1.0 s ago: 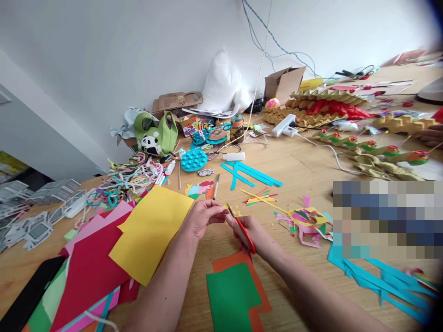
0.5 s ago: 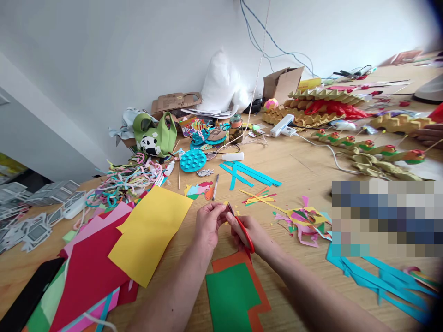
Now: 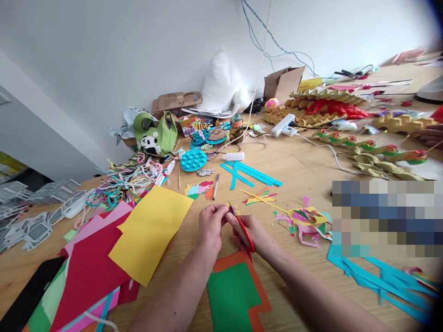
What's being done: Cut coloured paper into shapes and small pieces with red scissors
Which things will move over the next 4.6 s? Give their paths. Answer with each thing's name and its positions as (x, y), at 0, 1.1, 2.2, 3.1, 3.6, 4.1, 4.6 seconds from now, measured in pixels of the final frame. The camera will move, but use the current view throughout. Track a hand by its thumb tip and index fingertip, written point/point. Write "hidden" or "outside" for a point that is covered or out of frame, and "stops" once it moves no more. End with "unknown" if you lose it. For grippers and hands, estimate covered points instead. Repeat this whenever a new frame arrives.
small yellow paper strip: (228, 206) (229, 207) (222, 209) (221, 211) (221, 212) (221, 212) (226, 207)
left hand: (230, 208)/(228, 209) (230, 207)/(229, 209) (222, 210)/(219, 209) (221, 213)/(219, 212) (221, 215)/(219, 212) (221, 212)/(219, 212) (225, 205)/(222, 207)
right hand: (223, 214)/(236, 234) (224, 216)/(239, 232) (220, 221)/(236, 240) (218, 226)/(237, 242) (218, 227)/(239, 242) (219, 227)/(241, 242) (222, 217)/(234, 238)

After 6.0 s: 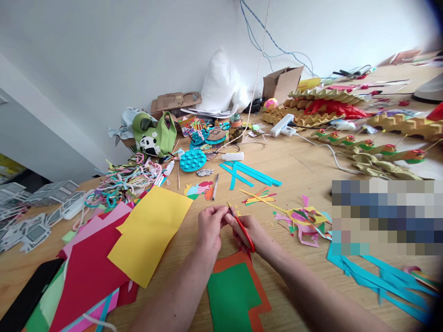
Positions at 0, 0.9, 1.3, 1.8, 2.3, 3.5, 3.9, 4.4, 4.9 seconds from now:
small yellow paper strip: (228, 207) (228, 205) (228, 205) (224, 209) (222, 211) (221, 211) (220, 211) (220, 212) (226, 206)
left hand: (230, 207)/(230, 210) (229, 207)/(227, 211) (229, 205)/(226, 207) (224, 210)/(220, 211) (223, 211)/(219, 211) (222, 210)/(220, 211) (222, 211)/(220, 212) (221, 213)/(219, 214) (227, 205)/(225, 208)
right hand: (222, 215)/(235, 235) (223, 214)/(237, 233) (223, 214)/(238, 234) (222, 217)/(234, 240) (220, 221)/(235, 241) (219, 224)/(240, 241) (218, 225)/(240, 241) (219, 225)/(239, 242) (222, 215)/(233, 238)

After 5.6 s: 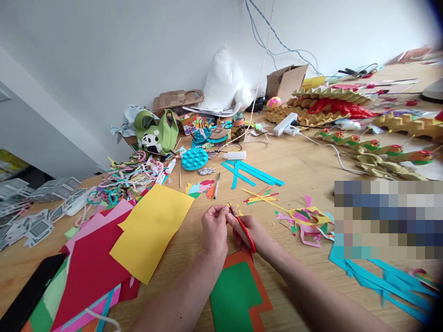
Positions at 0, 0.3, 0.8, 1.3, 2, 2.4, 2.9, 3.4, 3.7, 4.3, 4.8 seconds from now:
red-handled scissors: (243, 227) (243, 227) (243, 227) (244, 226) (246, 224) (257, 210) (258, 210) (319, 228) (293, 247) (242, 226) (242, 222)
small yellow paper strip: (228, 207) (228, 207) (228, 206) (219, 204) (228, 207) (234, 209) (239, 208) hidden hidden hidden hidden
pile of tiny yellow paper bits: (238, 211) (238, 211) (238, 211) (238, 211) (238, 211) (238, 211) (238, 211) (238, 211) (238, 211) (238, 211) (219, 216)
left hand: (230, 207)/(228, 209) (229, 207)/(227, 209) (229, 207)/(227, 209) (220, 203)/(219, 202) (221, 199)/(218, 203) (238, 209)/(233, 211) (243, 211)/(242, 214) (226, 209)/(227, 207) (216, 211)/(227, 204) (213, 209)/(222, 200) (215, 215)/(226, 204)
right hand: (223, 216)/(235, 235) (223, 216)/(237, 236) (223, 216)/(238, 236) (226, 214)/(236, 239) (241, 199)/(245, 233) (234, 208)/(241, 208) (239, 208)/(246, 207) (308, 225)/(306, 221) (286, 240)/(276, 230) (244, 222)/(237, 220) (243, 216)/(237, 217)

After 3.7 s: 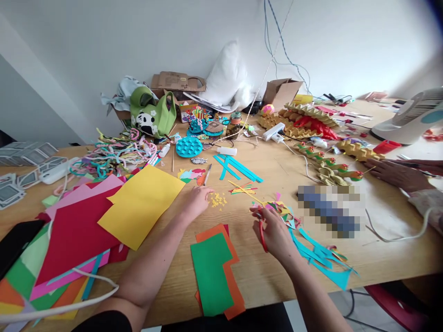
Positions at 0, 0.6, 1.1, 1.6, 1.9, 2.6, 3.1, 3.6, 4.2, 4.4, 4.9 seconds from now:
red-handled scissors: (262, 227) (225, 209) (226, 207) (239, 203) (236, 211) (238, 204) (256, 195) (232, 217) (244, 225) (227, 232) (233, 230)
left hand: (205, 196)/(215, 191) (202, 194)/(211, 187) (203, 199)/(214, 191) (224, 209)/(220, 192) (213, 196)/(217, 189) (204, 196)/(213, 189) (221, 206)/(223, 200) (208, 257)/(204, 239) (206, 261)/(203, 244) stops
right hand: (258, 222)/(251, 214) (227, 207)/(221, 205) (227, 202)/(222, 202) (231, 197)/(235, 197) (234, 206)/(228, 207) (235, 201)/(229, 198) (252, 191)/(248, 190) (224, 216)/(223, 215) (242, 218)/(241, 216) (227, 225)/(226, 223) (237, 224)/(231, 222)

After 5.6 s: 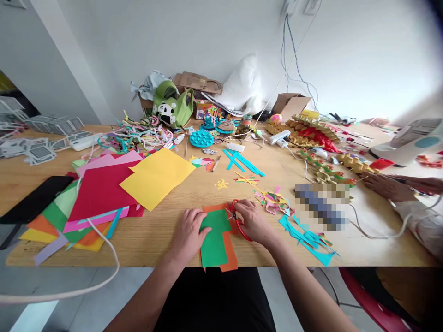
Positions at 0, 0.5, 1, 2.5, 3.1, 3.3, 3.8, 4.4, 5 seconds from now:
red-handled scissors: (236, 218) (257, 213) (257, 215) (253, 208) (244, 211) (243, 206) (250, 181) (253, 181) (247, 186)
notched green paper sheet: (215, 236) (215, 236) (215, 236) (215, 236) (214, 242) (216, 228) (220, 188) (225, 178) (219, 174)
left hand: (210, 227)/(210, 216) (208, 225)/(209, 215) (209, 226)/(206, 212) (210, 229)/(207, 219) (212, 226)/(211, 218) (218, 213)/(215, 195) (215, 167)/(212, 164) (212, 173)/(211, 175) (223, 178)/(218, 187)
right hand: (245, 217)/(236, 214) (257, 210)/(253, 208) (253, 208)/(252, 210) (239, 204)/(240, 204) (230, 215)/(231, 210) (228, 211)/(235, 209) (234, 180)/(240, 185) (240, 177)/(244, 183) (235, 180)/(238, 186)

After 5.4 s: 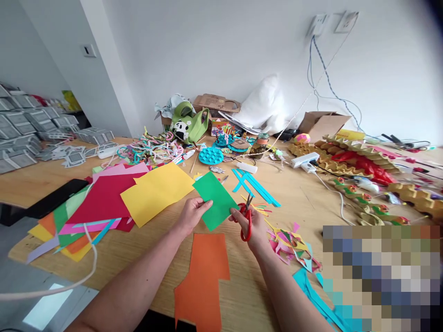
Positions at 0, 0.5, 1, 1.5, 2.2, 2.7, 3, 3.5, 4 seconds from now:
red-handled scissors: (247, 215) (243, 218) (231, 224) (239, 220) (272, 218) (271, 216) (262, 218) (260, 219) (260, 213)
notched green paper sheet: (215, 199) (214, 199) (211, 200) (215, 196) (211, 190) (211, 189) (210, 189) (212, 191) (213, 192)
left hand: (214, 202)/(201, 212) (213, 204)/(213, 201) (208, 202)/(204, 197) (202, 193)/(209, 194) (209, 200)/(208, 195) (208, 199)/(208, 195) (209, 199)/(207, 196) (210, 200)/(208, 196) (211, 201)/(211, 199)
right hand: (230, 208)/(234, 214) (227, 211)/(229, 216) (220, 219)/(228, 228) (227, 212)/(230, 220) (272, 214)/(270, 216) (275, 213)/(272, 209) (261, 213)/(257, 212) (259, 215)/(254, 211) (248, 205)/(249, 209)

